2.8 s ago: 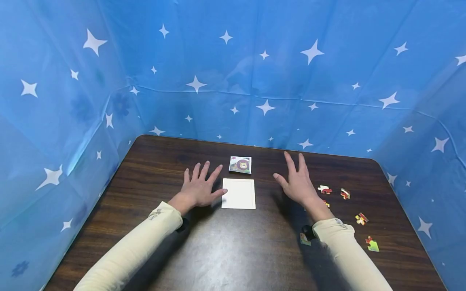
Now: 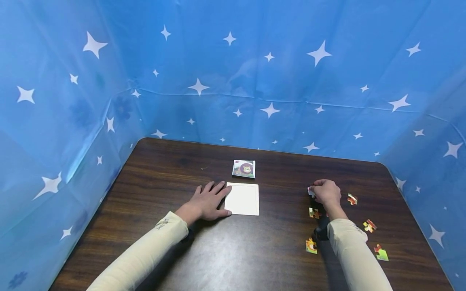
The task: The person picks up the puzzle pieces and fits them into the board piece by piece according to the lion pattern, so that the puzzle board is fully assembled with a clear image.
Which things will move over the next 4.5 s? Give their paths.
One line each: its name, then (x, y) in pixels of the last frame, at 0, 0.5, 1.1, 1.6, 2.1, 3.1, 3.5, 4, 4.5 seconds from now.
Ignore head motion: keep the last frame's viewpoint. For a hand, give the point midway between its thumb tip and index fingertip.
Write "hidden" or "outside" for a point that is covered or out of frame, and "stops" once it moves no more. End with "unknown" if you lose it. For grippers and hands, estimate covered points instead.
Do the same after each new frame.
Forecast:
white puzzle piece with pink corner: (312, 192) (310, 190) (308, 190) (310, 191) (313, 189) (281, 183) (268, 185) (254, 186) (242, 188)
right hand: (301, 183) (302, 183) (298, 183) (301, 183) (304, 181) (275, 175) (263, 176) (249, 177) (238, 178)

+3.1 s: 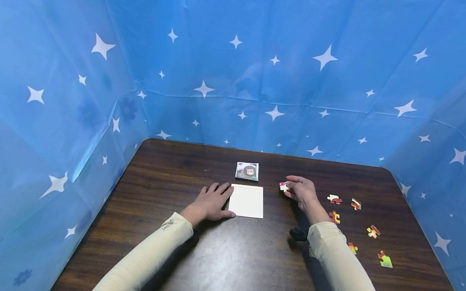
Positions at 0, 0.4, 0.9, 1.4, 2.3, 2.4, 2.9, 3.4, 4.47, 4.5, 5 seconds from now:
white puzzle piece with pink corner: (285, 186) (271, 187) (257, 188) (245, 190) (238, 190) stops
right hand: (279, 178) (266, 179) (252, 179) (241, 180) (234, 182) (233, 182) (237, 181) (237, 180) (261, 172) (263, 171) (294, 169)

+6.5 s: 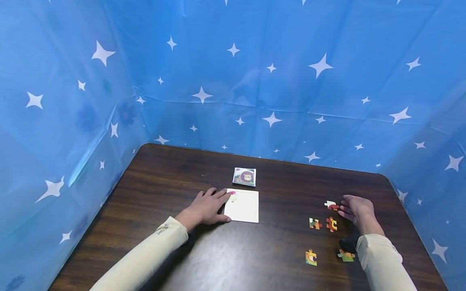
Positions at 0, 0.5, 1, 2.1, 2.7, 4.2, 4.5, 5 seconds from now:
white puzzle piece with red mane: (332, 205) (328, 204) hidden (312, 197) (312, 193) (313, 193) (308, 188) (285, 185)

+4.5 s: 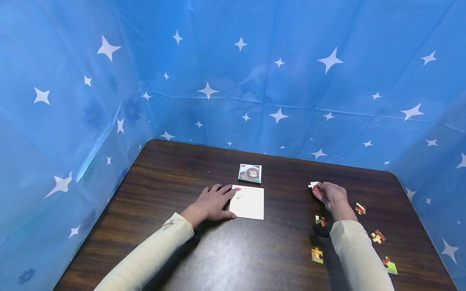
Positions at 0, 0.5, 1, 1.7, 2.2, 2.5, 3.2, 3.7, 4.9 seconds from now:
white puzzle piece with red mane: (315, 186) (291, 183) (270, 185) (249, 191) stops
right hand: (306, 181) (284, 176) (265, 178) (246, 183) (243, 183) (246, 183) (247, 182) (248, 183) (322, 174)

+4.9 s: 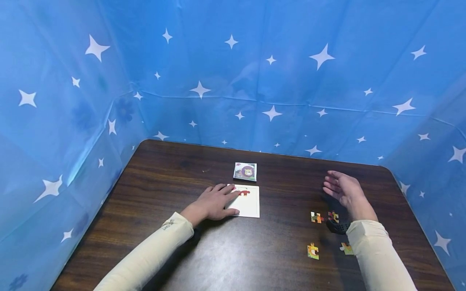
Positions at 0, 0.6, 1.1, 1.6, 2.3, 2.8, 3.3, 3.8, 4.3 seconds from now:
puzzle piece with green corner and red stripe: (355, 205) (355, 205) (355, 205) (354, 204) (347, 203) (348, 202) (345, 197) (313, 186) (282, 183)
right hand: (317, 170) (346, 181) (354, 190) (343, 194) (336, 194) (340, 193) (334, 188) (306, 177) (277, 174)

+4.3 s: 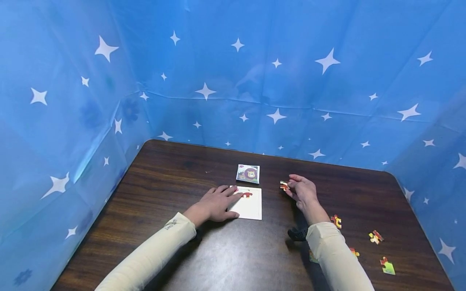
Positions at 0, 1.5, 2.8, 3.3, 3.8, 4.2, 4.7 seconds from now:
puzzle piece with green corner and red stripe: (285, 186) (256, 193) stops
right hand: (280, 177) (251, 185) (254, 185) (254, 185) (263, 182) (287, 179) (311, 190)

